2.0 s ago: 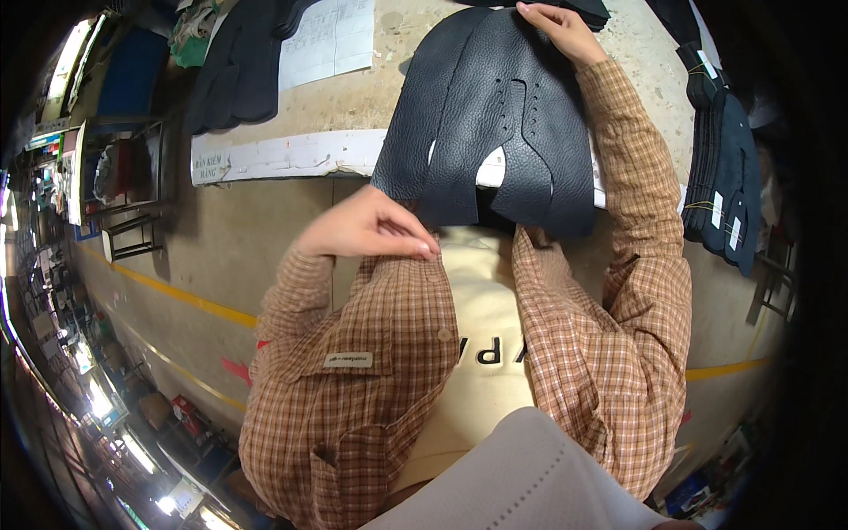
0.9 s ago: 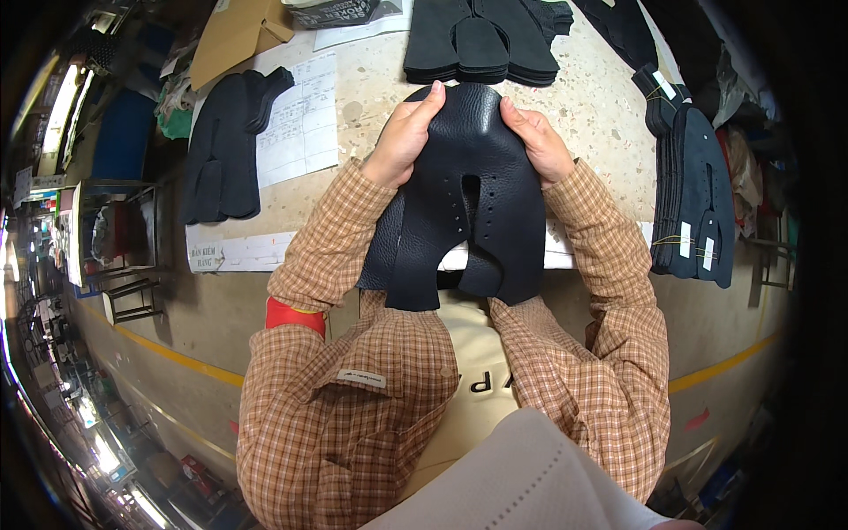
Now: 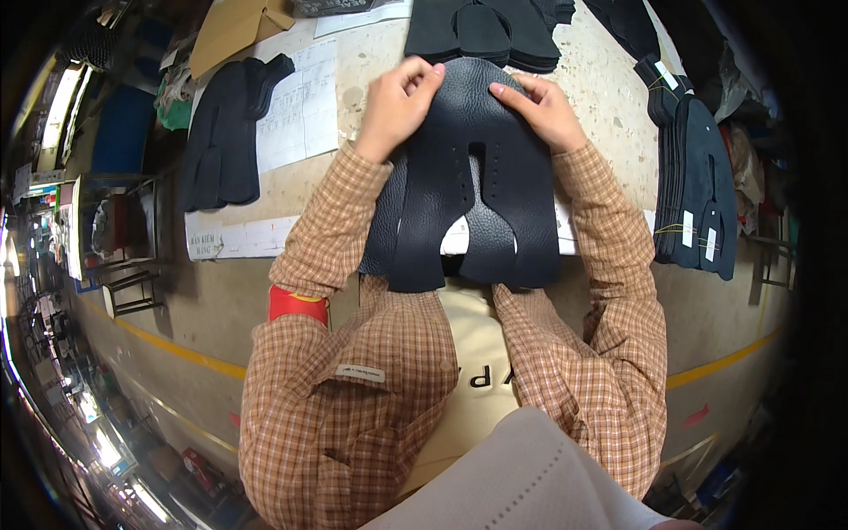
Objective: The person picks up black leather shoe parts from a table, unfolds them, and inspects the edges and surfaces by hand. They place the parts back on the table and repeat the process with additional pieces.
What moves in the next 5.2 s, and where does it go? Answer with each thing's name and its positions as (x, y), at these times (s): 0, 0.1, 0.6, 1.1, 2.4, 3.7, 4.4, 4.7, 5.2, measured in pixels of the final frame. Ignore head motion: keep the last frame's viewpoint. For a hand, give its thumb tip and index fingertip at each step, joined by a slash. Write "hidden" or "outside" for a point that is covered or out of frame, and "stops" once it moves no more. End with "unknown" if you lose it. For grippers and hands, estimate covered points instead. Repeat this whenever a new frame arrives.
black leather shoe upper: (477, 159) (495, 160) stops
black leather shoe upper: (386, 219) (386, 219) (370, 122) (363, 155) (468, 176) (444, 178) (428, 165) (435, 174) (440, 175)
left hand: (436, 73)/(431, 80) (420, 74)/(403, 69) (359, 24)/(333, 28) (220, 37)/(268, 12) (436, 70)/(467, 88) (427, 57)/(423, 82) (376, 47)/(381, 49) (370, 46)/(377, 48) (377, 48)/(386, 50)
right hand: (497, 88)/(492, 96) (503, 94)/(504, 92) (517, 90)/(510, 83) (520, 83)/(515, 80) (489, 69)/(463, 89) (423, 86)/(424, 78) (446, 175)/(482, 162) (471, 230)/(523, 213) (509, 299)/(538, 305)

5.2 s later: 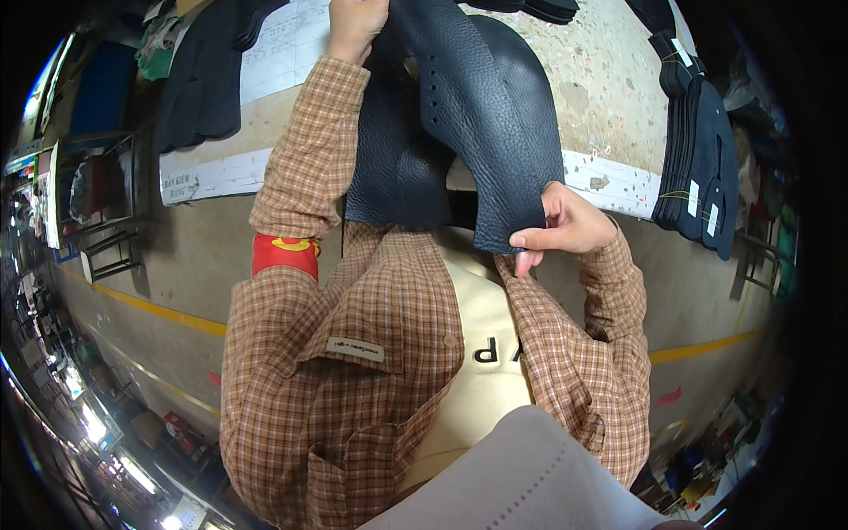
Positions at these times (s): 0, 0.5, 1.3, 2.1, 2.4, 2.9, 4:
black leather shoe upper: (444, 106) (450, 112) (456, 126) (477, 114) (481, 110) (519, 118) (531, 101)
left hand: outside (448, 10)/(455, 7) (462, 31)/(465, 29) (449, 153)/(447, 145) (441, 199)/(448, 192) (418, 250)/(425, 247) (441, 94)/(441, 68)
right hand: (512, 243)/(542, 253) (542, 116)/(530, 121) (452, 11)/(459, 7) outside/(501, 8) outside/(503, 6) (530, 8)/(536, 22) (545, 98)/(526, 96)

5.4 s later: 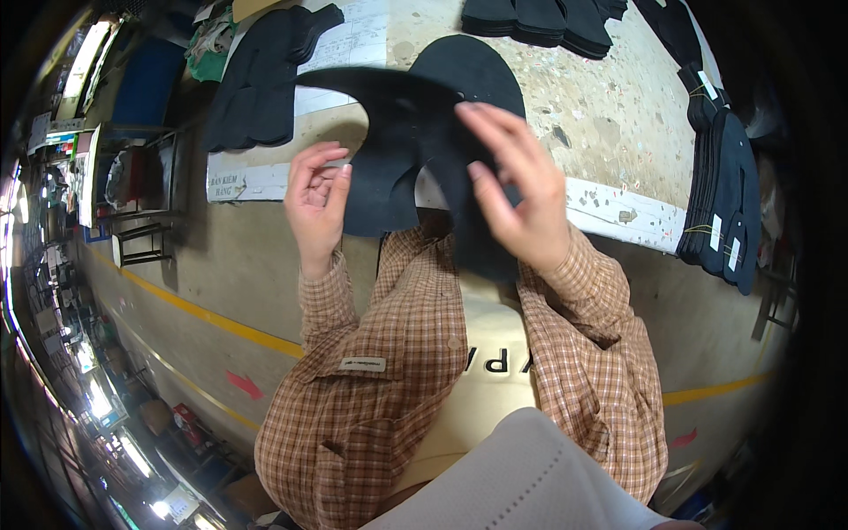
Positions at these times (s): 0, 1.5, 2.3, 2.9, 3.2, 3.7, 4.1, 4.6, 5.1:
black leather shoe upper: (464, 86) (453, 119) (152, 76) hidden hidden hidden hidden hidden hidden
black leather shoe upper: (431, 139) (462, 119) (174, 66) (217, 79) (224, 73) (234, 66) (219, 66) stops
left hand: (351, 171)/(343, 151) (447, 63)/(425, 44) unknown
right hand: (487, 170)/(468, 116) (568, 129)/(564, 118) stops

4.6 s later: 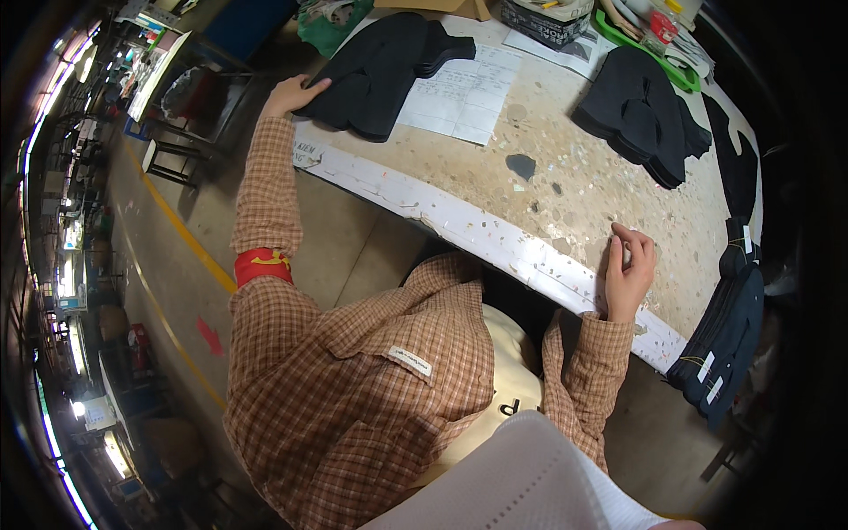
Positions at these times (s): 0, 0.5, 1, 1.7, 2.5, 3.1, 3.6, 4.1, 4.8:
left hand: (327, 81)/(305, 82) (405, 111)/(391, 68) (438, 65)/(437, 36) (461, 58)/(468, 32) (452, 78)/(462, 54) (456, 77)/(469, 65) (461, 83)/(483, 58) (460, 83)/(472, 67) (419, 89)/(413, 79)

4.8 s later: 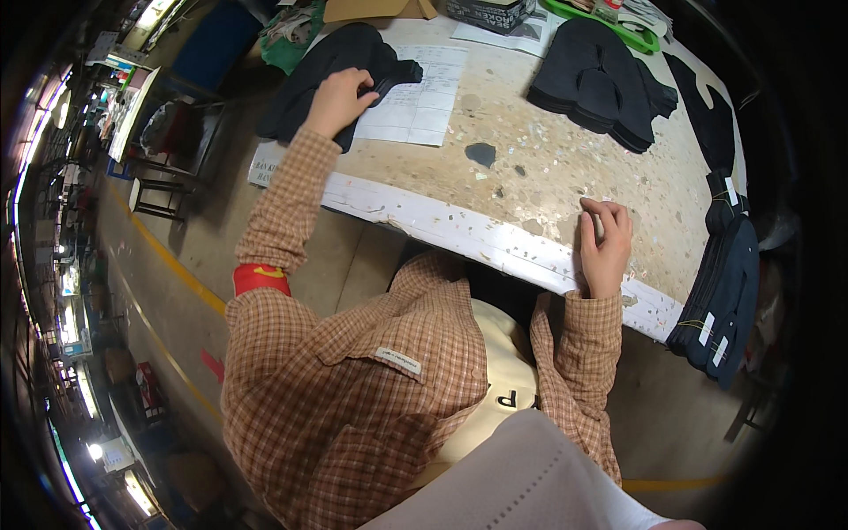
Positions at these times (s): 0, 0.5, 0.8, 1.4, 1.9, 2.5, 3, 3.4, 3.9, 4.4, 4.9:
stack of black leather uppers and tongues: (710, 117) (710, 117) (710, 117) (706, 112) (708, 121) (708, 117) (708, 114) (709, 124) (708, 120) (708, 118) (736, 102)
left hand: (375, 96)/(368, 87) (492, 98)/(489, 70) (558, 145)/(564, 123) (547, 159)/(547, 143) (548, 161)/(548, 146) (547, 159)/(547, 145) (547, 159)/(546, 146) (546, 160)/(546, 145) (546, 162)/(546, 145) (547, 161)/(547, 145) (547, 149)/(545, 138)
right hand: (587, 217)/(587, 205) (596, 224)/(593, 206) (725, 157)/(721, 143) (696, 136)/(717, 145) (706, 145)/(726, 151) (707, 145)/(718, 149) (709, 125)/(711, 125) (725, 156)/(728, 167) (721, 151)/(734, 168) (714, 140)/(727, 158) unknown

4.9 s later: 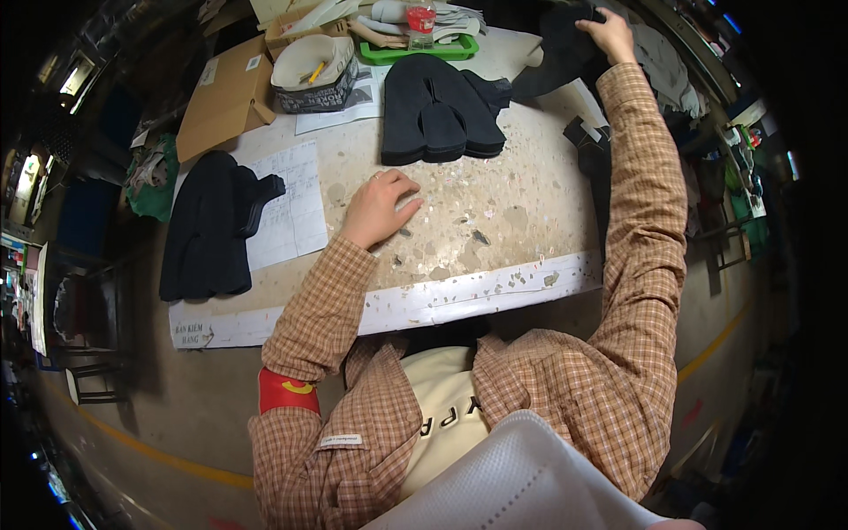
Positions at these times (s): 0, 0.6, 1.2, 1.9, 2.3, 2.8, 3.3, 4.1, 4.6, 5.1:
stack of black leather uppers and tongues: (563, 53) (458, 233) (425, 269) stops
small perforated T-shaped leather piece: hidden hidden (420, 212) (495, 137) (454, 149) (433, 168) (391, 161) (252, 190) (252, 188) (266, 186)
small perforated T-shaped leather piece: hidden hidden (429, 223) (435, 205) (420, 176) (425, 184) (388, 173) (254, 193) (254, 192) (267, 189)
left hand: (417, 200)/(412, 190) (323, 139)/(326, 137) (346, 151)/(349, 149) (444, 209)/(427, 203) (419, 186)/(412, 156) (422, 187)/(415, 155) (384, 164)/(377, 141) (244, 193)/(223, 181) (245, 216)/(230, 188) (271, 194)/(275, 177)
right hand: (578, 22)/(594, 8) (497, 151)/(474, 116) (440, 176)/(429, 163) (515, 117)/(510, 110) (484, 136)/(475, 121) (457, 154)/(452, 142) (468, 146)/(465, 134) (462, 153)/(455, 147) stops

